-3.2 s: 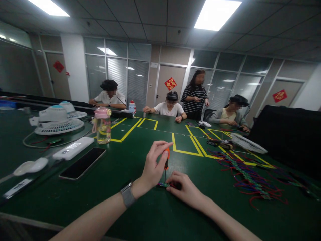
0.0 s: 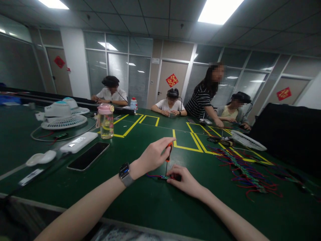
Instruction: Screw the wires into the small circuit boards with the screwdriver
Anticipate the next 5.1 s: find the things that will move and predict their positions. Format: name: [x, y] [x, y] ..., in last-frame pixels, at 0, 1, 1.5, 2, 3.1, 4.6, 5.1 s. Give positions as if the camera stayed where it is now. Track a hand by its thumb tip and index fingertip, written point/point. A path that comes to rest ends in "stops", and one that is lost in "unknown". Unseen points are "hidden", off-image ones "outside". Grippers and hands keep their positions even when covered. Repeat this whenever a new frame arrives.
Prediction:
left hand: [170, 147]/[177, 140] [169, 146]/[175, 139] [172, 153]/[178, 142] [169, 146]/[176, 140] [174, 154]/[176, 143] stops

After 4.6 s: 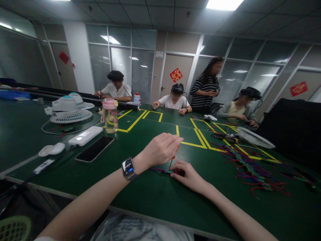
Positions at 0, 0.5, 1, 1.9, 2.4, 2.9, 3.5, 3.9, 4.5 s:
left hand: [178, 148]/[183, 140] [177, 147]/[183, 140] [177, 148]/[185, 141] [175, 141]/[178, 138] [175, 142]/[178, 138] [174, 141]/[179, 136] [174, 141]/[178, 134] [173, 140]/[176, 133] [172, 140]/[174, 138]

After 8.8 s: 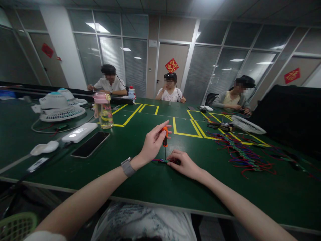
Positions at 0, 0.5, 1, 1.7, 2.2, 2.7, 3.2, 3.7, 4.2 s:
left hand: [166, 132]/[170, 122] [166, 131]/[170, 122] [164, 129]/[169, 122] [170, 134]/[173, 128] [168, 134]/[173, 127] [170, 136]/[173, 129] [169, 134]/[172, 128] stops

